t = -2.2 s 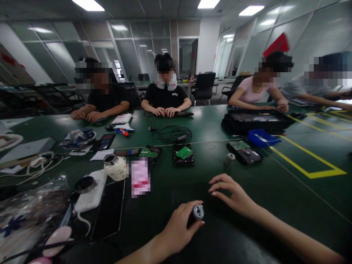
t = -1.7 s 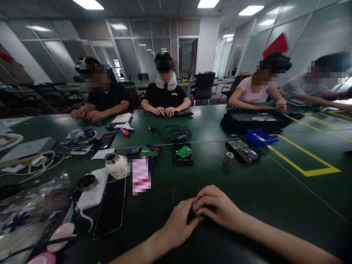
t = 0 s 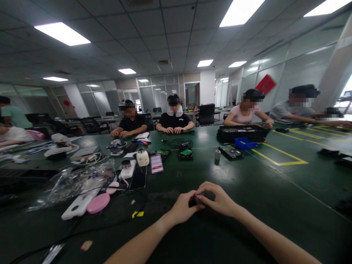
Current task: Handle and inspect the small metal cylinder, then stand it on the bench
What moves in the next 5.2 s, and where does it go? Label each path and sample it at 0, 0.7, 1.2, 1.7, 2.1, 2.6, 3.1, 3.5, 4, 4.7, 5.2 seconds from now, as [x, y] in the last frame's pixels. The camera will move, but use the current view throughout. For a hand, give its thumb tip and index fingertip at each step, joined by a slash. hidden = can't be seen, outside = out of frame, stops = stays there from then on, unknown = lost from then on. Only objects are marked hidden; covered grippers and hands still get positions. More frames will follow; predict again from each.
left hand: [204, 208]/[204, 196] [197, 197]/[199, 192] [199, 194]/[199, 194] [189, 194]/[189, 191] [196, 191]/[198, 191] [199, 195]/[199, 185] [198, 196]/[198, 193] [192, 186]/[193, 185] [186, 191]/[186, 188] [196, 192]/[197, 191] [197, 194]/[198, 193]
right hand: [200, 197]/[197, 195] [199, 212]/[194, 193] [196, 209]/[192, 200] [197, 216]/[192, 193] [197, 216]/[191, 194] [197, 217]/[192, 193] [230, 167]/[206, 167] [226, 170]/[204, 169] [225, 171]/[202, 171] [224, 172]/[203, 169] [221, 173]/[207, 168]

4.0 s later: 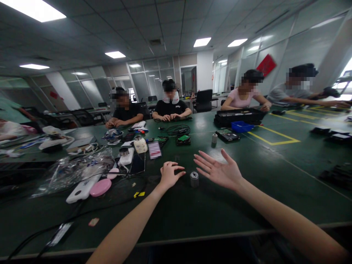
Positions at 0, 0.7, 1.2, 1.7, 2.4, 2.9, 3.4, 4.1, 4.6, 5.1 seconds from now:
left hand: [184, 172]/[184, 170] [193, 171]/[194, 171] [194, 173]/[195, 173] [196, 177]/[197, 173] [183, 172]/[183, 168] [188, 170]/[187, 162] [197, 174]/[197, 166] [198, 176]/[197, 165] [184, 171]/[182, 161] [188, 170]/[184, 159]
right hand: [221, 150]/[199, 152] [220, 151]/[200, 150] [217, 152]/[203, 150] [217, 155]/[210, 150] [214, 156]/[210, 150] [209, 160]/[213, 152] [208, 161]/[211, 153] [209, 158]/[212, 155] [213, 161]/[209, 158] [212, 166]/[215, 162]

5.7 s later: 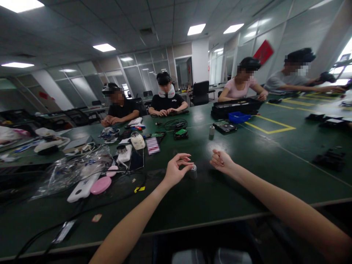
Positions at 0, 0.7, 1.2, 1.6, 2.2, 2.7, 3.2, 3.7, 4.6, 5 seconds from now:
left hand: [193, 167]/[190, 156] [194, 165]/[191, 158] [195, 167]/[193, 157] [193, 164]/[189, 155] [183, 163]/[180, 157] [183, 166]/[181, 160] [192, 165]/[190, 160] [193, 166]/[195, 162] [193, 167]/[201, 165] [194, 167]/[202, 161]

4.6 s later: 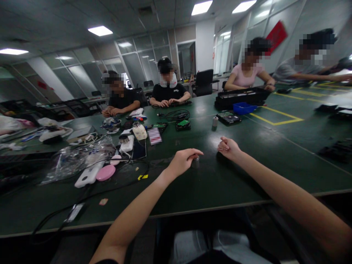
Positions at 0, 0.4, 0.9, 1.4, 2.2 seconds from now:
left hand: [196, 156]/[204, 154] [197, 157]/[206, 151] [198, 155]/[200, 146] [186, 153]/[185, 144] [198, 153]/[194, 145]

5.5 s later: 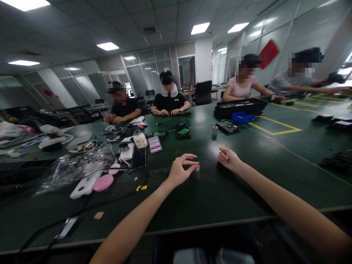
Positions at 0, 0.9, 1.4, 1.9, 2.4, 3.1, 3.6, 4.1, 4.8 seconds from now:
left hand: [200, 167]/[197, 158] [188, 161]/[184, 155] [191, 161]/[187, 157] [199, 166]/[195, 160] [199, 184]/[202, 187] [211, 209]/[212, 210] [209, 208]/[210, 209] [208, 205]/[208, 207] [208, 204]/[208, 207]

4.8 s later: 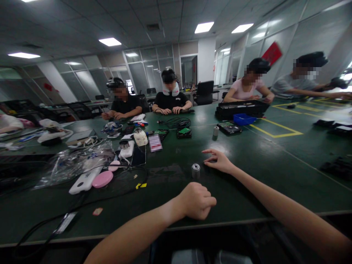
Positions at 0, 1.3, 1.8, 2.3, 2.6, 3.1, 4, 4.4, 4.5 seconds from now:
right hand: [206, 164]/[203, 152] [199, 168]/[194, 156] [194, 168]/[190, 162] [194, 166]/[192, 162] [195, 165]/[193, 162] [195, 168]/[193, 165] [207, 157]/[205, 151] [208, 161]/[205, 153] [208, 160]/[205, 153]

